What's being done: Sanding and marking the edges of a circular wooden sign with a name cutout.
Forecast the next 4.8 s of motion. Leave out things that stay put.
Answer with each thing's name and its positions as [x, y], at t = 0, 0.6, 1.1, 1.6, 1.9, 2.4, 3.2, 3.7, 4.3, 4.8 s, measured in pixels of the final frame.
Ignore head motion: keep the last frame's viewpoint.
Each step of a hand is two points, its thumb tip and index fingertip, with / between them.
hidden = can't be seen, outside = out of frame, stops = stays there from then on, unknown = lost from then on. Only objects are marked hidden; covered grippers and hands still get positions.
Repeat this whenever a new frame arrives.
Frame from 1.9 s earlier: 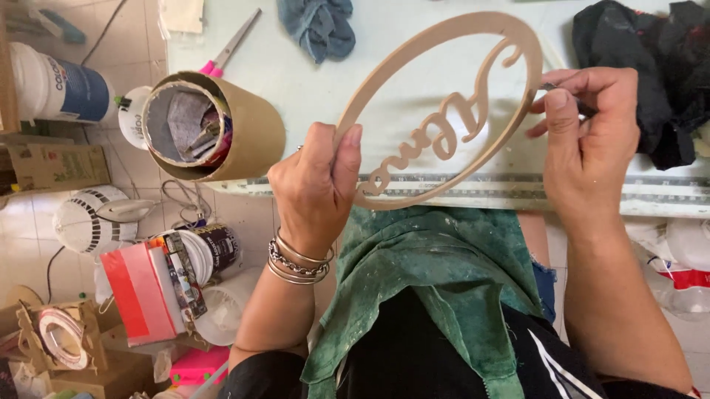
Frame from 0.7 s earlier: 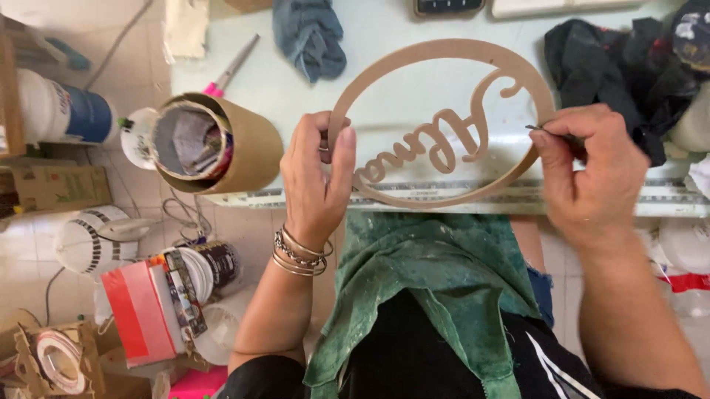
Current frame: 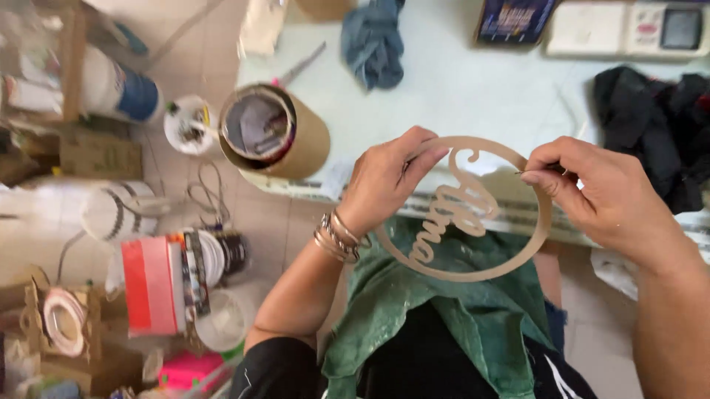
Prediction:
round wooden "Alma" name sign: [463, 208] [439, 220] [437, 217] [440, 209] [450, 201] [455, 204] [464, 196] [459, 197] [447, 198] [451, 199]
small dark folded sandpaper piece: [535, 173] [476, 186] [459, 185] [461, 174] [462, 190] [472, 193] [488, 199] [501, 195] [488, 174] [487, 169]
left hand: [439, 155]/[432, 153] [440, 175]/[427, 187] [439, 174]/[426, 186] [434, 165]/[426, 177] stops
right hand: [532, 176]/[530, 177] [482, 181]/[484, 181] [468, 185]/[466, 186] [465, 174]/[470, 174] [467, 189]/[466, 185] [456, 182]/[462, 181] [490, 201]/[498, 204] [497, 190]/[509, 189] [468, 157]/[482, 173] [486, 169]/[505, 179]

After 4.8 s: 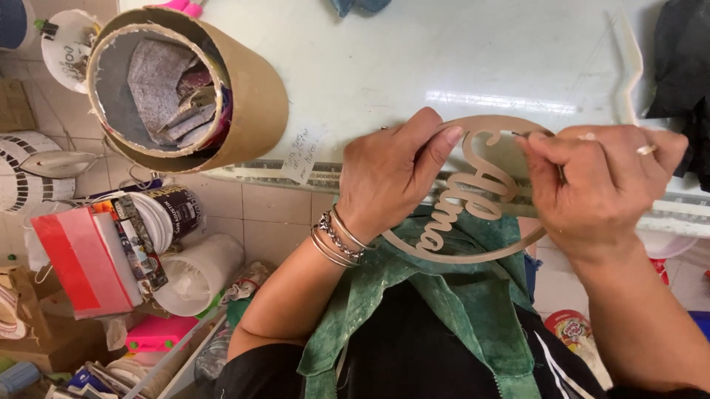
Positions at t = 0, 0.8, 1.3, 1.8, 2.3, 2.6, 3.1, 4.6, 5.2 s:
round wooden "Alma" name sign: [475, 190] [473, 194] [482, 191] [488, 185] [487, 189] [485, 189] [490, 185] [466, 142] [465, 143]
small dark folded sandpaper piece: [519, 136] [508, 136] [520, 132] [533, 128] [547, 123] [502, 107] [536, 118] hidden hidden
left hand: [452, 136]/[435, 145] [453, 137]/[434, 144] [452, 135]/[431, 147] [451, 131]/[428, 149] [451, 132]/[428, 146] [448, 134]/[428, 147] [444, 130]/[423, 151] [485, 129]/[473, 54] [485, 124]/[466, 54]
right hand: [520, 139]/[541, 150] [511, 131]/[533, 144] [533, 141]/[554, 153] [553, 124]/[549, 106] [556, 111]/[557, 117] [509, 101]/[503, 96] [549, 114]/[539, 110] [542, 90]/[542, 80] [562, 183]/[557, 171]

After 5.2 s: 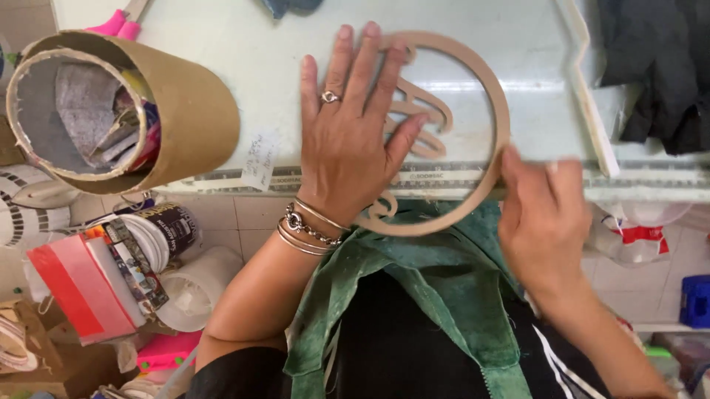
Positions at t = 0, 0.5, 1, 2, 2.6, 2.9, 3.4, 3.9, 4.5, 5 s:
round wooden "Alma" name sign: [410, 133] [436, 153] [427, 141] [437, 140] [424, 138] [423, 130] [420, 132] [427, 147] [430, 140] [426, 133]
left hand: [427, 111]/[397, 44] [485, 235]/[461, 74] [485, 221]/[450, 59] [490, 218]/[451, 59] [474, 152]/[445, 53] [476, 140]/[445, 49] [472, 138]/[433, 48] [458, 175]/[400, 80] [471, 171]/[451, 82] [471, 171]/[430, 82]
right hand: [516, 161]/[510, 150] [501, 59]/[483, 46] [525, 100]/[516, 91] [533, 200]/[516, 185] [500, 75]/[499, 64] [548, 149]/[525, 131] [535, 133]/[521, 114] [520, 96]/[516, 82] [533, 109]/[527, 99] [534, 100]/[529, 92]

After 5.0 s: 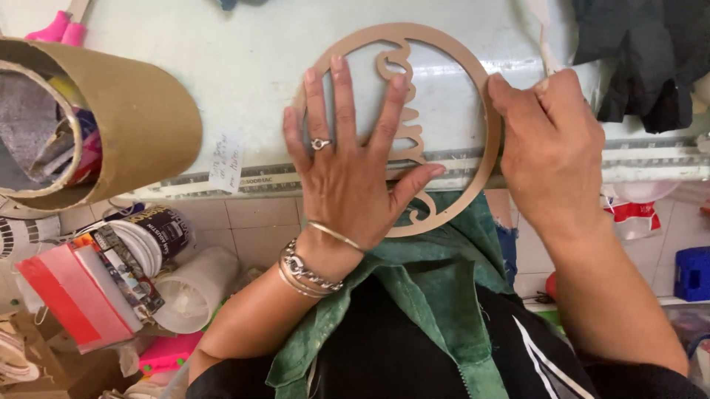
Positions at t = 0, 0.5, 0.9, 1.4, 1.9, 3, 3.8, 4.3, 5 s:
round wooden "Alma" name sign: [396, 130] [393, 124] [388, 127] [384, 123] [380, 122] [370, 121] stops
left hand: [444, 167]/[397, 76] [433, 155]/[383, 71] [432, 157]/[372, 68] [426, 152]/[353, 63] [424, 151]/[343, 63] [414, 149]/[334, 64] stops
right hand: [507, 91]/[501, 82] [510, 151]/[499, 138] [503, 199]/[496, 185] [492, 125]/[508, 132] [419, 27]/[424, 40] [381, 45]/[387, 53] [418, 51]/[396, 62] [379, 60]/[377, 61] [423, 67]/[396, 82]

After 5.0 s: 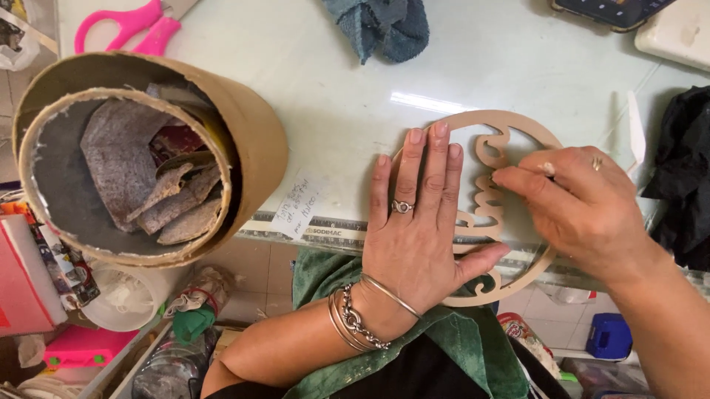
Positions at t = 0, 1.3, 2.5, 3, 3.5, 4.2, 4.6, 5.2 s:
round wooden "Alma" name sign: [476, 207] [480, 208] [482, 209] [486, 210] [483, 208] [514, 226] [499, 309] [541, 362]
small dark folded sandpaper piece: hidden hidden [504, 187] [498, 187] [498, 184] [600, 201] [566, 271] hidden
left hand: [513, 247]/[455, 144] [516, 248]/[458, 142] [517, 248]/[458, 144] [521, 248]/[460, 145] [519, 249]/[461, 145] [531, 280]/[495, 183] [541, 282]/[516, 232] [559, 317]/[539, 309]
right hand: [533, 167]/[502, 173] [513, 188]/[511, 185] [512, 172]/[517, 175] [502, 179]/[515, 184] [503, 180]/[517, 181] [613, 204]/[611, 204] [581, 276]/[581, 277] [580, 309]/[578, 297]

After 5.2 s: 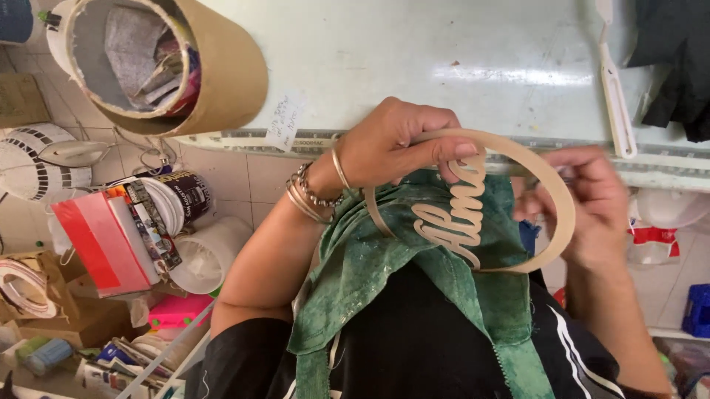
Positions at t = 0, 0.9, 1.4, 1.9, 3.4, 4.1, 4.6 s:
round wooden "Alma" name sign: [468, 203] [452, 224] [451, 227] [455, 226] [459, 226] stops
left hand: [470, 150]/[470, 161] [459, 182]/[456, 189] [461, 193]/[463, 191] [469, 184]/[468, 189] [470, 183]/[474, 181] [472, 182]/[485, 175] [471, 182]/[484, 173]
right hand: [545, 183]/[544, 172] [486, 209]/[492, 212] [487, 194]/[503, 199] [501, 187]/[514, 198] [490, 196]/[495, 196] [495, 189]/[496, 189] [497, 188]/[497, 189]

